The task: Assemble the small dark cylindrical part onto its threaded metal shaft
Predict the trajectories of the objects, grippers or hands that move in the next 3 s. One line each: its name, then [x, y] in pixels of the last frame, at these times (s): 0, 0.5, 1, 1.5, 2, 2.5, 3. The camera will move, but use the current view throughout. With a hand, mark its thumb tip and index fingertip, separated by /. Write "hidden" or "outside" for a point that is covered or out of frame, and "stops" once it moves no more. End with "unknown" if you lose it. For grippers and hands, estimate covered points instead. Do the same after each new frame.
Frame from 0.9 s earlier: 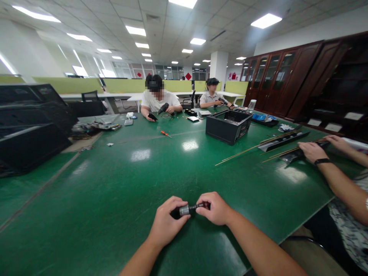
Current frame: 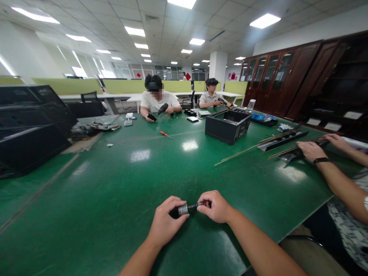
right hand: [199, 209]/[199, 210] [199, 208]/[200, 209] [200, 208]/[201, 208] [201, 207]/[202, 207] [202, 207]/[202, 207] [202, 206]/[202, 206] [204, 197]/[209, 207]

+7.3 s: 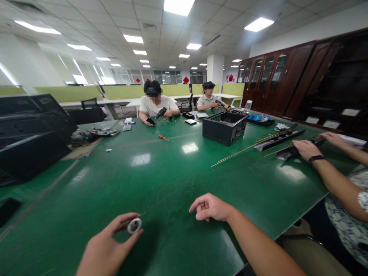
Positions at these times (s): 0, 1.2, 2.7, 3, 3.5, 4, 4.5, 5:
black and silver cylindrical unit with threaded shaft: [134, 225] [181, 217] stops
left hand: [149, 227]/[147, 215] [183, 221]/[185, 212] stops

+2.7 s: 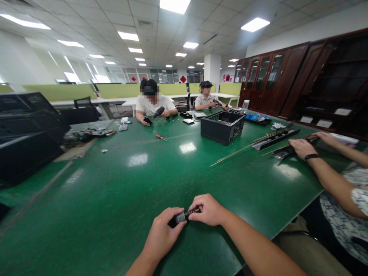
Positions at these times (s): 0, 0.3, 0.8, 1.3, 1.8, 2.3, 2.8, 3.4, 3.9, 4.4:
right hand: [189, 219]/[188, 215] [189, 219]/[188, 214] [190, 219]/[189, 214] [191, 218]/[190, 213] [191, 217]/[190, 212] [192, 216]/[191, 212] [193, 214]/[192, 210] [195, 212]/[194, 209] stops

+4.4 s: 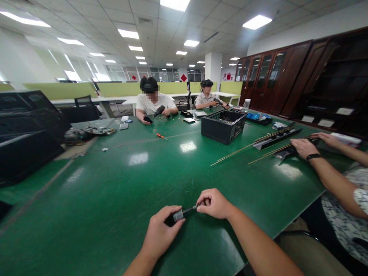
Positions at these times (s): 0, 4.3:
right hand: [197, 211]/[197, 207] [194, 232]/[189, 224]

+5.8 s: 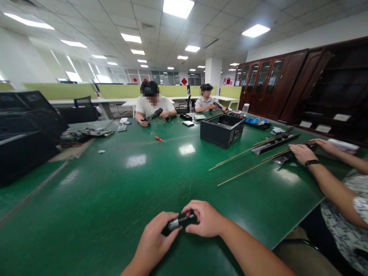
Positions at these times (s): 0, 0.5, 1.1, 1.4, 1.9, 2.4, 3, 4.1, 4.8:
right hand: [187, 234]/[182, 215] [186, 231]/[184, 222] [184, 229]/[184, 223] [185, 229]/[184, 224] [185, 229]/[185, 224] [187, 228]/[186, 223] [188, 227]/[187, 223] [189, 225]/[189, 221] [190, 224]/[190, 219]

